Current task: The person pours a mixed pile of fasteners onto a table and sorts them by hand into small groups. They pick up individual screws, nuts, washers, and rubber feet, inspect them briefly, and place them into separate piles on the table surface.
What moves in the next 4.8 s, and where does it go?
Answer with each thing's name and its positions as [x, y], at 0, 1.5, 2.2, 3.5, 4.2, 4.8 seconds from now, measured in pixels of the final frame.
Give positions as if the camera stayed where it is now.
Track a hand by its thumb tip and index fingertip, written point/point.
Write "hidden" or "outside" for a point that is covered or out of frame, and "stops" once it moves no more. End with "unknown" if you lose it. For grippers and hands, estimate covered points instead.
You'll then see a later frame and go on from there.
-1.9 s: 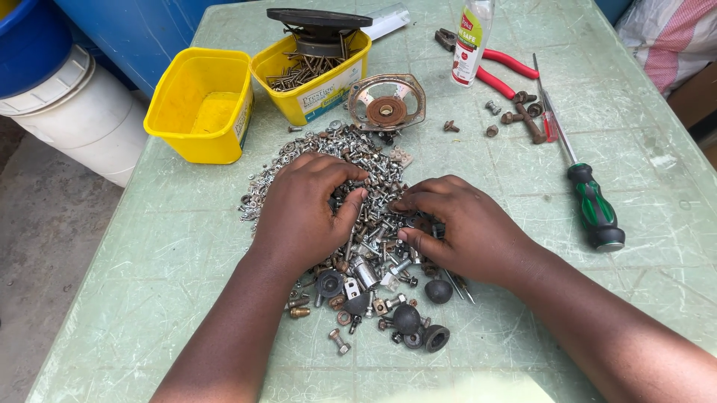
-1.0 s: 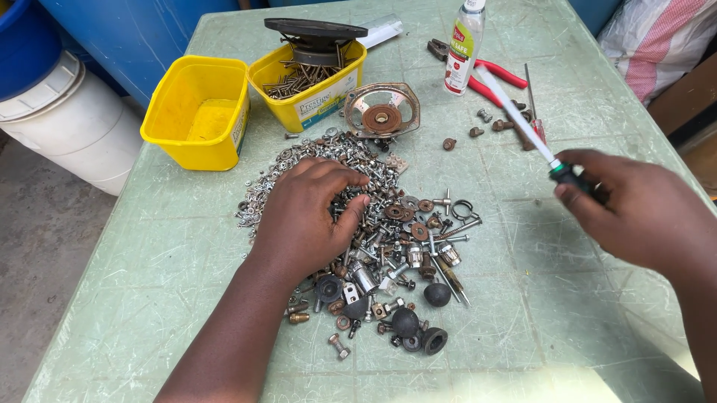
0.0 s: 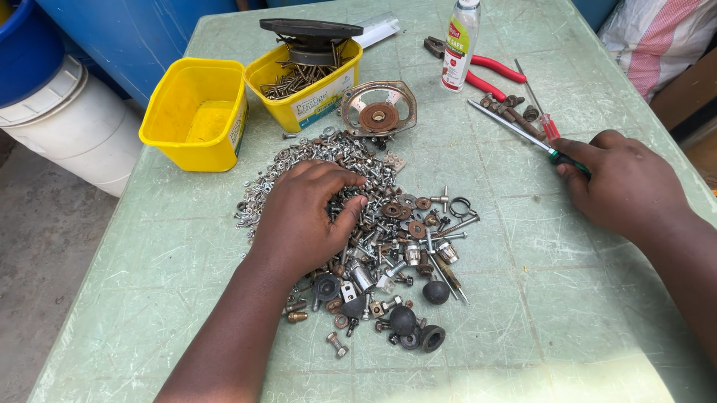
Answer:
green and black screwdriver: [561, 160] [477, 187] [564, 174] [598, 130] stops
black ring hose clamp: [460, 207] [438, 171] [413, 172] stops
short rusty bolt: [506, 115] [501, 135] stops
left hand: [362, 199]/[362, 183] [359, 210]/[366, 190] [365, 216]/[368, 190] [319, 171]/[332, 166] [317, 171]/[332, 166] [304, 197]/[306, 193]
right hand: [566, 166]/[557, 142] [470, 196]/[464, 166] [546, 175]/[536, 148] [345, 265]/[342, 233] [336, 254]/[335, 238] [365, 245]/[358, 247]

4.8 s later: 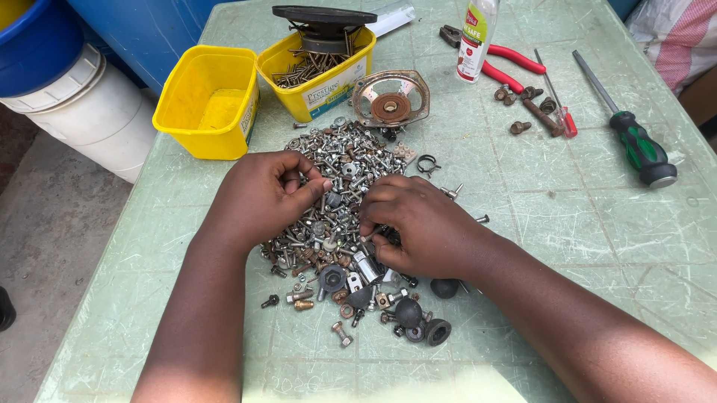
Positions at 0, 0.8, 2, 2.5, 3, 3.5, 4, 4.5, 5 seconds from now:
thick silver hex bolt: hidden hidden hidden hidden hidden [398, 220] [555, 108] [548, 116] [538, 126]
left hand: [316, 187]/[318, 182] [331, 193]/[337, 177] [373, 196]/[372, 169] [345, 176]/[345, 163] [356, 190]/[357, 173] [355, 189]/[358, 172] [356, 192]/[359, 173] [351, 193]/[354, 174] [357, 211]/[365, 181]
right hand: [376, 236]/[369, 238] [385, 194]/[374, 184] [536, 97]/[522, 90] [425, 206]/[418, 175] [402, 280]/[383, 256] [405, 224]/[391, 216] [562, 117]/[567, 108] [490, 144]/[480, 131] [402, 236]/[400, 200]

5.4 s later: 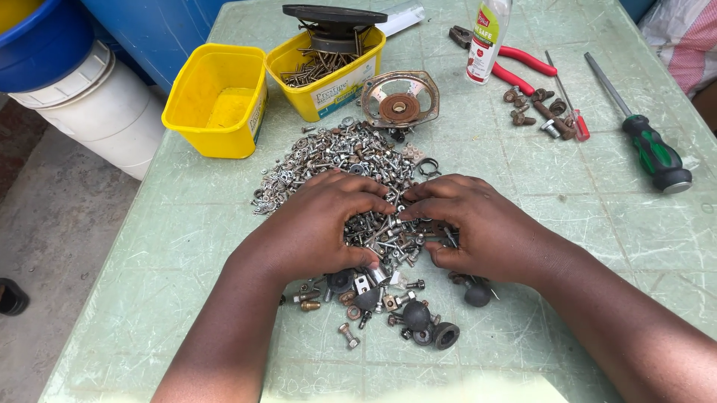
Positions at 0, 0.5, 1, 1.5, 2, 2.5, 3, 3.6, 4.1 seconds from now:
black domed rubber foot: [416, 316] [416, 316] [428, 296] [432, 304] [430, 296] [423, 304] stops
black hollow rubber foot: [445, 335] [445, 335] [447, 334] [452, 334] [458, 333] stops
steel bolt with nut: [350, 336] [350, 336] [350, 336] [350, 336] [350, 336] [350, 336] [363, 324] [377, 313] hidden
steel bolt with nut: [403, 299] [403, 299] [403, 299] [405, 301] [407, 302] [428, 224] hidden hidden hidden
left hand: [382, 264]/[389, 210] [376, 223]/[382, 194] [379, 222]/[382, 193] [378, 222]/[381, 191] [378, 221]/[381, 193] [377, 219]/[381, 193] [375, 218]/[376, 195] [343, 362]/[357, 331] [368, 288]/[374, 278]
right hand: [425, 245]/[404, 216] [411, 347]/[396, 291] [405, 308]/[396, 290] [435, 332]/[394, 299] [420, 329]/[411, 302] [429, 253]/[411, 223] [331, 386]/[338, 367] [374, 317]/[371, 315] [378, 248]/[352, 259]

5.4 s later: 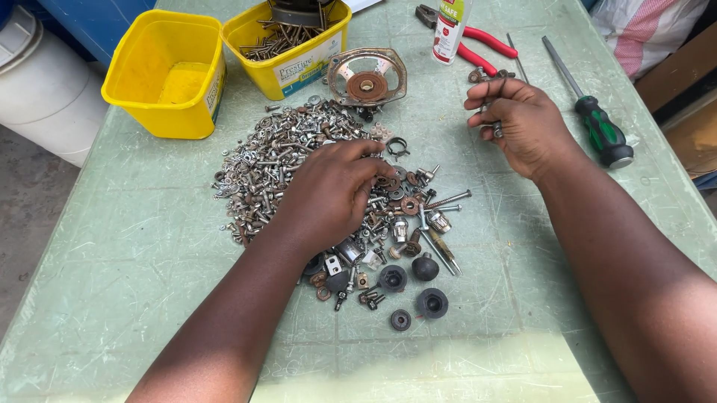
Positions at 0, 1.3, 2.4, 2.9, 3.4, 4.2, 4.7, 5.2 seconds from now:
handful of short bolts: hidden hidden hidden hidden [360, 109] [352, 137] [347, 156] [345, 157]
left hand: [369, 180]/[388, 177] [289, 148]/[300, 129] [301, 155]/[313, 140] [286, 140]/[305, 131] [295, 172]/[301, 146] [279, 163]/[294, 139] [293, 173]/[303, 146] [320, 155]/[326, 129]
right hand: [485, 117]/[471, 94] [342, 139]/[324, 127] [388, 134]/[374, 127] [350, 149]/[354, 141] [373, 103]/[360, 92] [321, 143]/[323, 154] [339, 73]/[312, 137] [346, 75]/[309, 140]

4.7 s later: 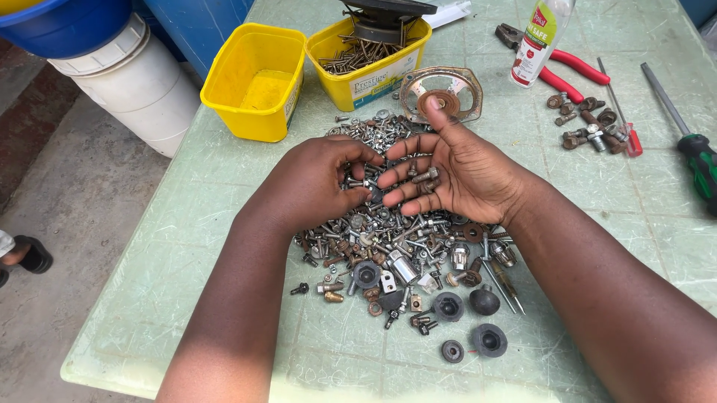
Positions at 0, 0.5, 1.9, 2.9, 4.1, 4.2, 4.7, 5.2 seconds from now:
handful of short bolts: [425, 179] [422, 179] [457, 153] hidden [443, 181] [441, 181] [567, 111] [622, 115]
left hand: [366, 190]/[378, 164] [400, 177]/[411, 152] [391, 201]/[384, 204] [400, 173]/[404, 173] [403, 163]/[409, 160] [403, 166]/[410, 160] [390, 156]/[394, 150] [388, 160]/[392, 152]
right hand: [430, 95]/[390, 156] [438, 98]/[385, 157] [471, 83]/[432, 125] [442, 187]/[419, 169] [460, 92]/[401, 162] [460, 93]/[404, 162] [558, 85]/[544, 80] [629, 96]/[614, 89]

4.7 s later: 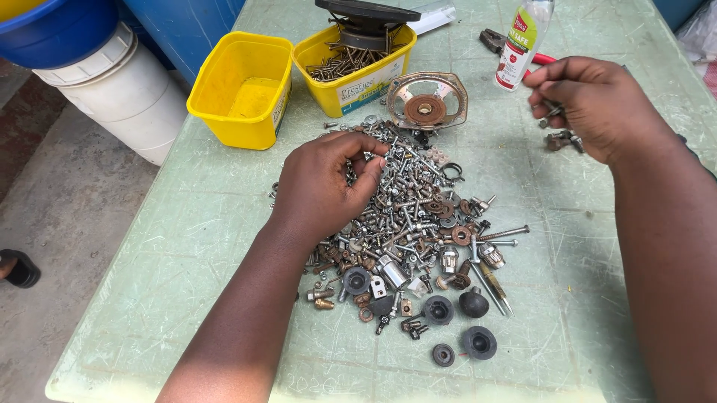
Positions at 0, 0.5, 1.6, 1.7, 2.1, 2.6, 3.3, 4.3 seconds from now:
handful of short bolts: [552, 113] [606, 117] [585, 122] stops
left hand: [380, 162]/[384, 155] [378, 165]/[382, 157] [375, 168]/[374, 159] [378, 172]/[377, 161] [365, 166]/[378, 163] [348, 156]/[360, 155] [352, 161]/[365, 160] [354, 164]/[365, 161]
right hand: [543, 88]/[529, 83] [612, 97]/[597, 91] [543, 69]/[536, 67] [486, 131]/[471, 124] [449, 208]/[442, 200] [446, 170]/[434, 162] [450, 190]/[435, 169] [432, 150]/[426, 133]

